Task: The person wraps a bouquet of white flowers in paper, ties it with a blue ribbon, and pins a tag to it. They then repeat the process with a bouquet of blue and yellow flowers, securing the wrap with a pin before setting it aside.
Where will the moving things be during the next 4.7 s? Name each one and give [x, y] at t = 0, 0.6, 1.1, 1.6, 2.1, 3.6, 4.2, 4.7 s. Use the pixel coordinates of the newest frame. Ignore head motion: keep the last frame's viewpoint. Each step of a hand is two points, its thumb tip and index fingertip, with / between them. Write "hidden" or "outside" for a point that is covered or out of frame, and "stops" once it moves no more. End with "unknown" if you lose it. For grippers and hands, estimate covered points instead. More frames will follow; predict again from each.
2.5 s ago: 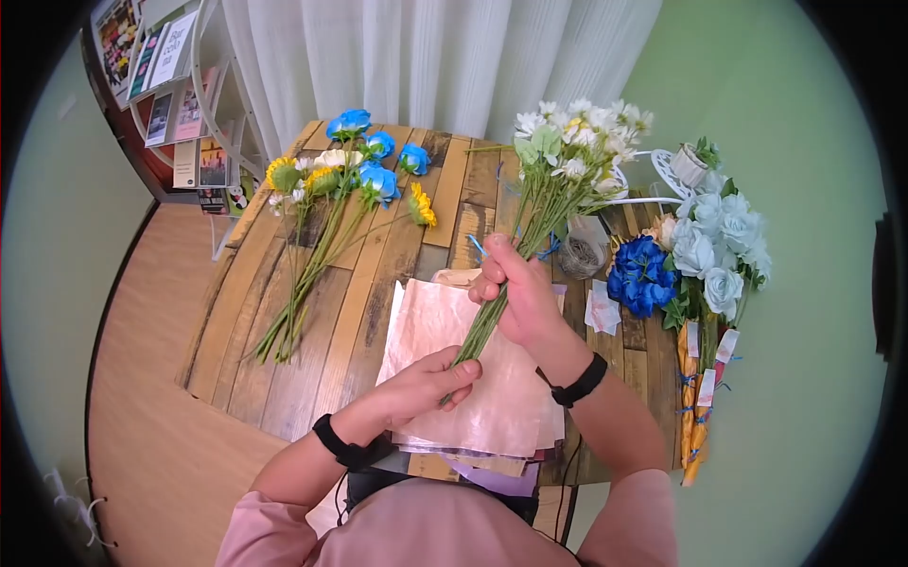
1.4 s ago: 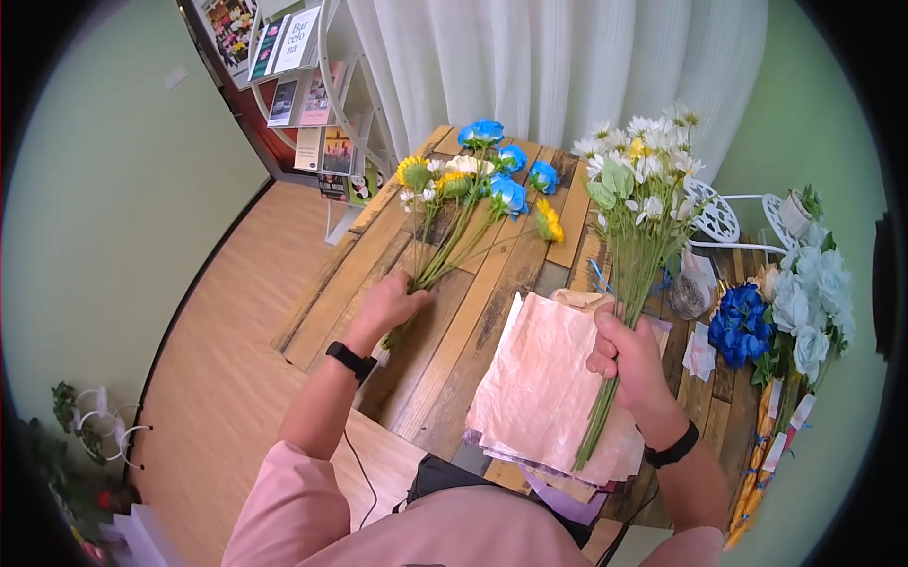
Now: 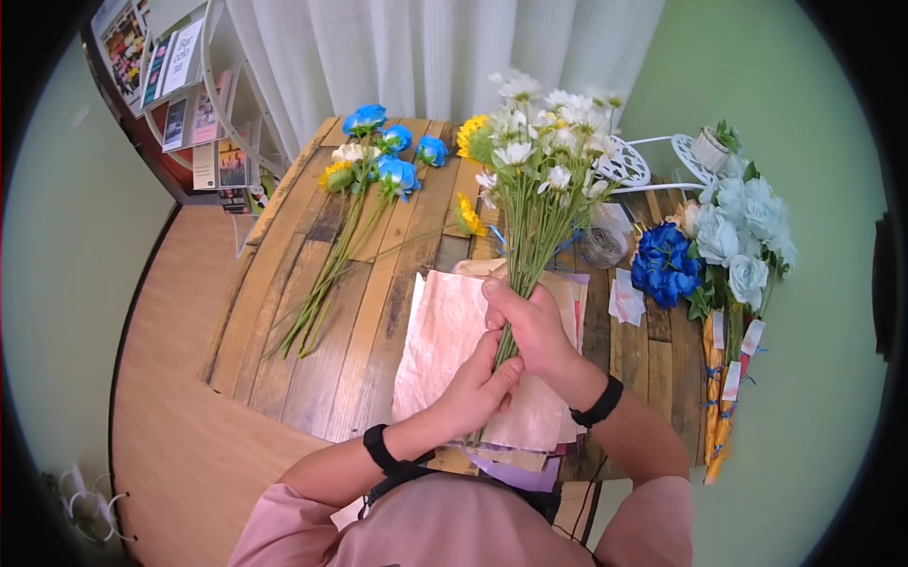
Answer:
bouquet of white daisies: [531, 241] [551, 239] [553, 231] [535, 233] [509, 247] [500, 276] [490, 279] [505, 285]
yellow sunflower stem: [475, 139] [481, 145] [481, 146] [471, 155] [465, 181] [481, 217] [467, 216] [447, 216]
yellow sunflower stem: [468, 215] [468, 217] [399, 115] [371, 153] stops
left hand: [523, 362]/[518, 340] [385, 290]/[380, 265] [325, 233]/[322, 240] [355, 245]/[334, 225] [514, 347]/[508, 354] [500, 331]/[490, 356] [491, 341]/[489, 348] [519, 356]/[518, 368]
right hand: [491, 283]/[496, 304] [516, 279]/[523, 298] [518, 280]/[526, 296] [499, 276]/[512, 295] [471, 290]/[477, 300] [548, 416]/[550, 391] [557, 405]/[555, 388] [500, 330]/[499, 342]

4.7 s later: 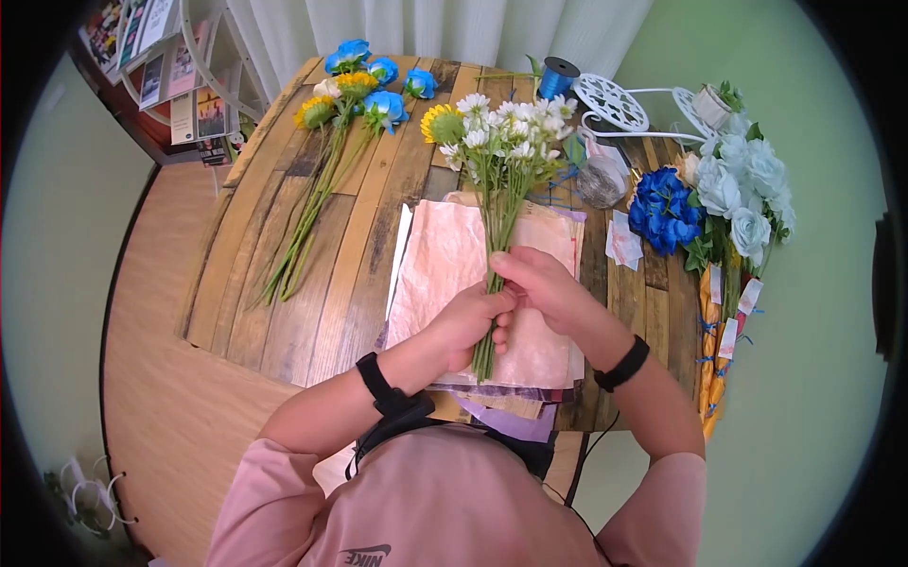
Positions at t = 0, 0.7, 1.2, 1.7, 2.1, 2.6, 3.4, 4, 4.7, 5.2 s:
bouquet of white daisies: [501, 213] [518, 191] [526, 191] [502, 188] [505, 194] [478, 200] [481, 198] [476, 196] [473, 190] [475, 187]
yellow sunflower stem: [441, 125] [427, 112] [437, 101] [428, 124] [427, 122] [402, 125] [404, 127] [411, 123] [405, 123] [400, 123]
pink wrapping paper sheet: [485, 293] [487, 295] [510, 303] [513, 303] [513, 301] [506, 305] [497, 310] [499, 314] [472, 307] [457, 305]
left hand: [516, 291]/[514, 303] [426, 276]/[404, 264] [448, 283]/[448, 270] [467, 307]/[482, 258] [459, 288]/[460, 258] [462, 276]/[470, 268] [490, 270]/[459, 231] [485, 259]/[481, 230] [474, 232]/[480, 229] [472, 246]/[483, 258]
right hand: [495, 260]/[493, 275] [499, 240]/[499, 239] [509, 236]/[510, 239] [489, 244]/[484, 244] [492, 239]/[492, 246] [467, 253]/[471, 267] [494, 234]/[487, 245] [519, 219]/[522, 212] [489, 223]/[472, 205] [472, 229]/[467, 248]

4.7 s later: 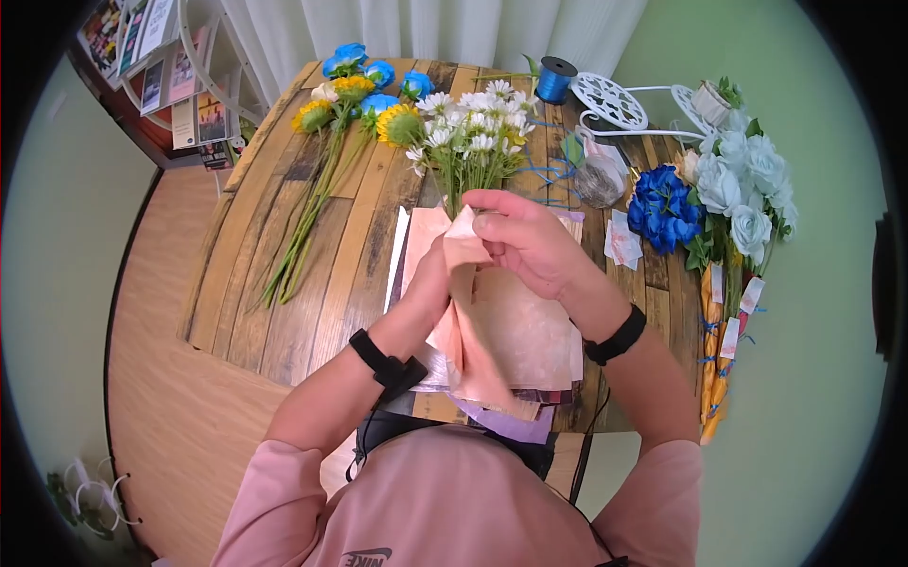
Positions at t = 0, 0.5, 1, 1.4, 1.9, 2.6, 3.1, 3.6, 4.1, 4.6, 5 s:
bouquet of white daisies: [468, 191] [470, 188] [470, 191] [469, 193] [474, 190] [466, 193] [468, 173] [477, 156] [486, 155] [471, 166] [468, 181]
yellow sunflower stem: [399, 126] [394, 126] [398, 132] [396, 131] [399, 132] [389, 134] [388, 113] [404, 92] [426, 93] [426, 91] [444, 120]
pink wrapping paper sheet: [468, 309] [452, 307] [445, 312] [450, 316] [448, 310] [454, 313] [447, 283] [456, 275] [457, 263] [435, 280] [436, 292]
left hand: [469, 234]/[475, 231] [467, 248]/[479, 259] [444, 243]/[461, 248] [424, 246]/[436, 252] [410, 216]/[419, 218] [443, 250]/[441, 246] [466, 324]/[442, 305] [463, 377]/[446, 375] [417, 356]/[423, 334] [457, 263]/[441, 209] [440, 272]/[461, 233]
right hand: [481, 224]/[465, 207] [467, 230]/[463, 249] [455, 229]/[445, 244] [451, 226]/[443, 236] [473, 209]/[451, 232] [454, 220]/[439, 225] [451, 198]/[432, 205] [461, 180]/[447, 186] [468, 173]/[455, 185] [450, 187]/[438, 196] [478, 197]/[473, 208]

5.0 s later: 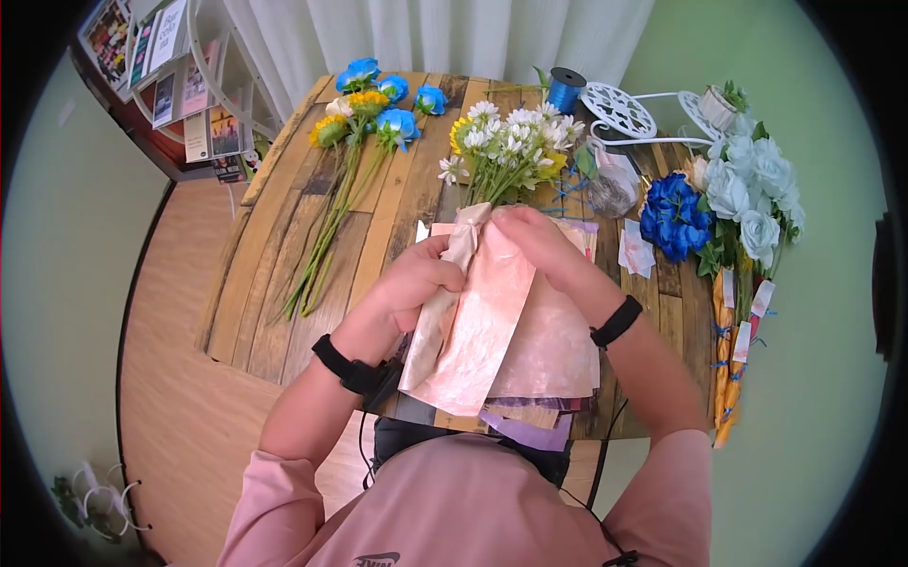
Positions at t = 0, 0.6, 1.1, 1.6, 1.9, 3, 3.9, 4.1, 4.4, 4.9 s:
bouquet of white daisies: [487, 196] [495, 209] [500, 205] [501, 209] [496, 209] [493, 215] [487, 217] [487, 211] [486, 184] [465, 179]
yellow sunflower stem: [463, 136] [467, 133] [464, 134] [460, 135] [454, 137] [453, 144] [440, 146] [450, 142] [450, 115] [425, 116]
pink wrapping paper sheet: [457, 305] [466, 309] [469, 301] [469, 312] [465, 315] [468, 323] [460, 330] [455, 324] [458, 311] [442, 303]
left hand: [461, 285]/[481, 247] [474, 325]/[483, 308] [469, 294]/[490, 307] [423, 353]/[454, 379] [446, 343]/[442, 328] [488, 324]/[494, 323] [484, 287]/[487, 294] [481, 280]/[484, 291] [480, 267]/[481, 281] [462, 260]/[465, 271]
right hand: [497, 211]/[491, 222] [504, 230]/[505, 216] [482, 246]/[475, 254] [473, 240]/[466, 238] [465, 241]/[460, 238] [469, 218]/[467, 230] [469, 225]/[460, 246] [507, 231]/[493, 247] [562, 244]/[562, 237] [561, 211]/[561, 212]

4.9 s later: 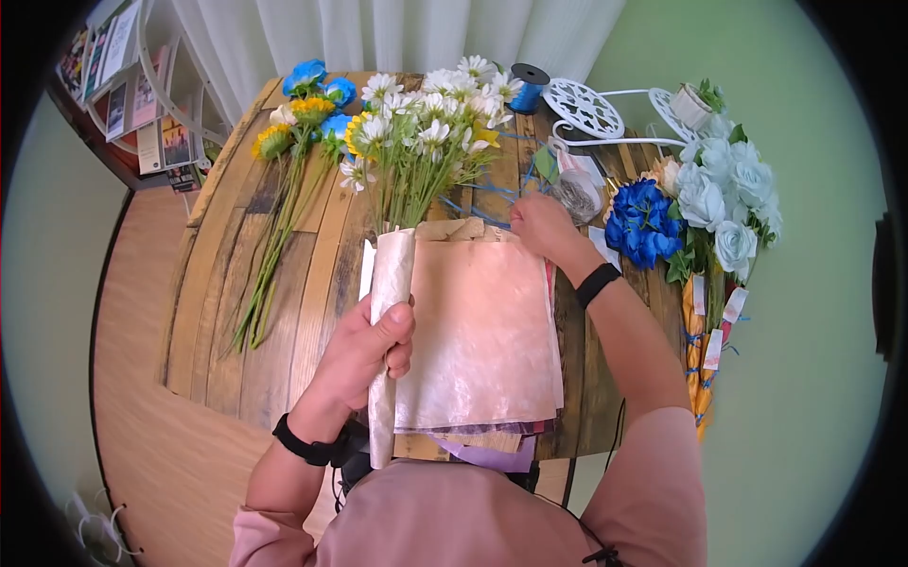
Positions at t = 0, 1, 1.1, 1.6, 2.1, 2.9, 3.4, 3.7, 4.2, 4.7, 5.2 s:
bouquet of white daisies: [406, 206] [426, 211] [430, 210] [423, 186] [461, 248] [463, 253] [456, 249] [452, 243] [460, 254] [462, 262] [466, 263]
yellow sunflower stem: [359, 135] [378, 124] [387, 126] [366, 85] [428, 152] [426, 158] [406, 163] [401, 168] [406, 168] [416, 165] [420, 172]
pink wrapping paper sheet: [386, 347] [409, 352] [414, 351] [412, 339] [421, 360] [419, 371] [433, 371] [433, 374] [433, 380] [434, 379] [428, 392]
blue ribbon piece: [499, 193] [544, 196] [568, 190] [512, 334] [490, 348] [391, 314] [429, 331] [428, 329] [435, 337] [462, 343] [433, 307]
blue ribbon piece: [494, 221] [494, 221] [552, 235] [523, 266] stops
left hand: [404, 302]/[411, 307] [435, 309]/[432, 317] [437, 309]/[436, 316] [434, 305]/[438, 299] [455, 332]/[448, 327] [429, 308]/[443, 334] [425, 304]/[465, 328] [425, 302]/[472, 325] [431, 310]/[473, 341] [436, 325]/[449, 344] [461, 352]/[438, 340]
right hand: [520, 222]/[520, 222] [554, 173]/[556, 180] [580, 163]/[577, 168] [508, 338]/[507, 337] [501, 340]/[492, 339] [342, 234]/[331, 213] [475, 320]/[465, 320] [421, 287]/[385, 273] [437, 331]/[434, 341] [505, 336]/[505, 331] [440, 331]/[426, 320]

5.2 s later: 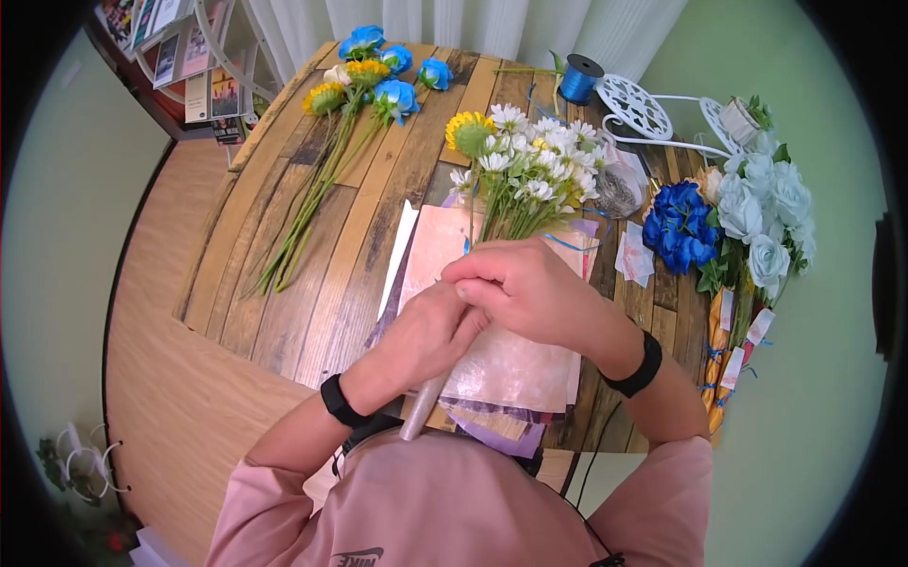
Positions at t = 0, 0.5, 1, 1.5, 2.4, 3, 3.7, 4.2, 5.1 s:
bouquet of white daisies: [504, 230] [493, 235] [487, 237] [484, 239] [481, 234] [476, 233] [474, 231] [476, 230] [487, 224]
yellow sunflower stem: [470, 135] [460, 134] [416, 151] [414, 154] [421, 138] [429, 131] stops
pink wrapping paper sheet: [447, 354] [453, 349] [479, 368] [477, 374] [456, 359] [432, 352] [433, 350] [439, 349] [452, 344]
blue ribbon piece: [467, 255] [465, 301] [484, 325] [481, 329] [467, 309] [452, 303] [454, 297] [454, 303] hidden
left hand: [486, 317]/[465, 304] [437, 271]/[454, 286] [480, 320]/[480, 330] [486, 334]/[482, 344] [451, 318]/[444, 311] [433, 309]/[429, 299] [440, 298]/[440, 279] [451, 296]/[451, 281] [470, 291]/[474, 285]
right hand: [469, 288]/[457, 275] [506, 294]/[496, 284] [477, 313]/[451, 280] [482, 317]/[459, 308] [498, 313]/[489, 308] [463, 307]/[455, 302] [450, 308]/[448, 313] [476, 284]/[461, 291] [471, 285]/[459, 268]

